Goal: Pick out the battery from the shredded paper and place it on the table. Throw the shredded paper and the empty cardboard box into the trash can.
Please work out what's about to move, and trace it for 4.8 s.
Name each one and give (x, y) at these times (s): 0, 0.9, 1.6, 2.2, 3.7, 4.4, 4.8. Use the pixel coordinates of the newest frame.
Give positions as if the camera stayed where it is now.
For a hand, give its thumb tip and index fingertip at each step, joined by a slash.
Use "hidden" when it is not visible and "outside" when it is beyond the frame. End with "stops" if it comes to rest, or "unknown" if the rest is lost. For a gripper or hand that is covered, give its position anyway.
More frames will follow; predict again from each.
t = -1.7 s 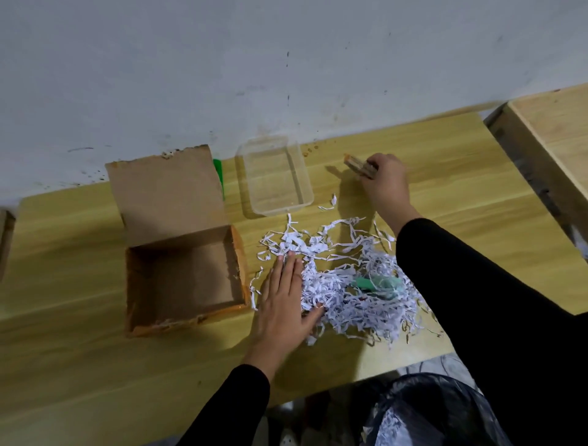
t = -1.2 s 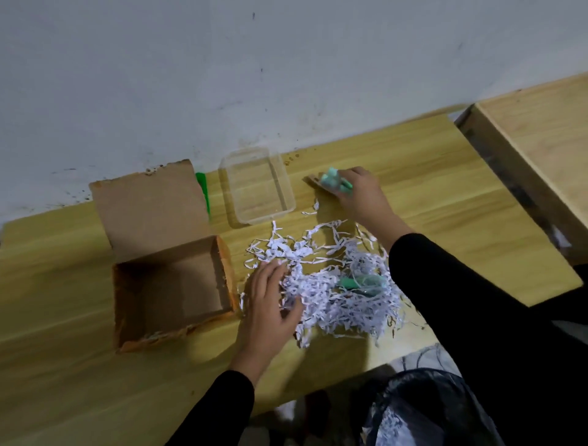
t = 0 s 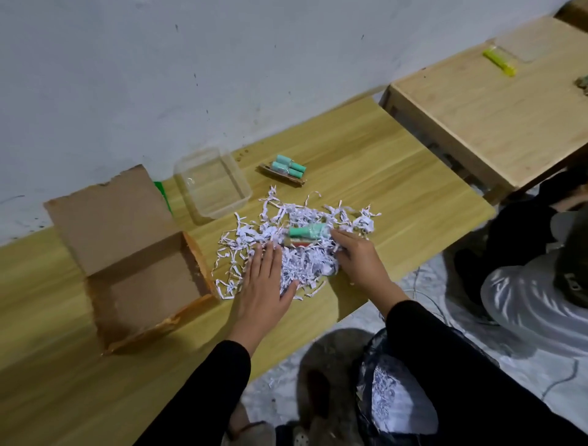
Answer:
mint-green battery pack with orange card: (307, 234) (299, 231) (311, 172) (314, 165) (315, 171) stops
pile of white shredded paper: (294, 248) (298, 245) (298, 245) (298, 245) (353, 213) (479, 386) (434, 398)
left hand: (297, 279)/(275, 240) (294, 275)/(274, 244) (293, 267)/(272, 239) (288, 265)/(273, 243) (344, 221)/(345, 187) (532, 420)/(543, 384) (506, 440)/(505, 411)
right hand: (343, 251)/(331, 230) (306, 246)/(305, 223) (316, 188)/(319, 167) (311, 178)/(319, 161) (383, 225)/(372, 197) outside/(566, 418) outside/(528, 429)

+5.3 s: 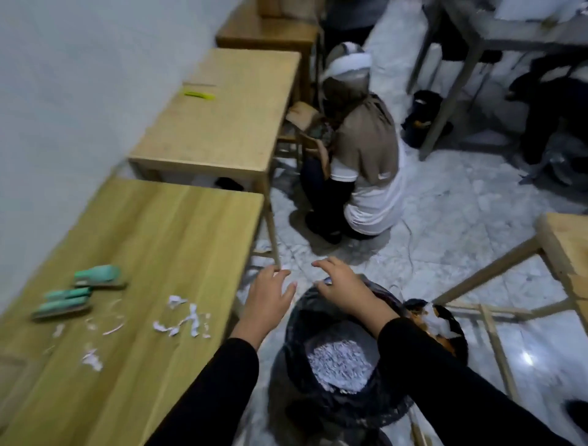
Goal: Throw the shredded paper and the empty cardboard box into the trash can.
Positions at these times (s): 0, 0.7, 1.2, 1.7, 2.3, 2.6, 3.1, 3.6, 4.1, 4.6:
open brown cardboard box: outside outside outside outside outside outside outside outside outside (134, 280)
few white paper scraps: (184, 318) (167, 329) (110, 348) (77, 357) hidden hidden hidden hidden hidden hidden
left hand: (293, 280)/(288, 270) (93, 401)/(71, 407) (89, 401)/(66, 403) (87, 402)/(63, 403) (98, 402)/(74, 402) (180, 347)/(160, 336) (203, 337)/(182, 326) (35, 403)/(15, 390) outside (74, 343)/(64, 321)
right hand: (315, 280)/(312, 262) (145, 370)/(144, 306) (88, 371)/(72, 326) (56, 376)/(49, 357) (157, 353)/(161, 353) (284, 310)/(282, 313) (346, 335)/(351, 306) (119, 337)/(115, 311) outside (196, 278)/(185, 256)

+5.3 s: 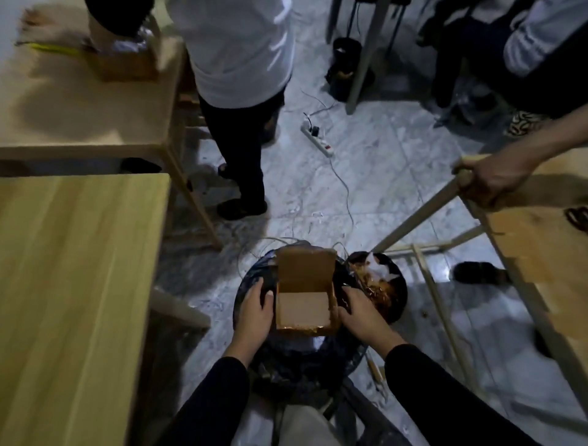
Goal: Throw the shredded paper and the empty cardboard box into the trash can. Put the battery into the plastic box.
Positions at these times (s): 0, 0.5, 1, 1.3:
open brown cardboard box: (306, 292) (286, 359) hidden hidden
left hand: (270, 289)/(262, 274) (209, 294)/(200, 275) outside outside
right hand: (338, 304)/(340, 287) (268, 290)/(274, 261) outside outside

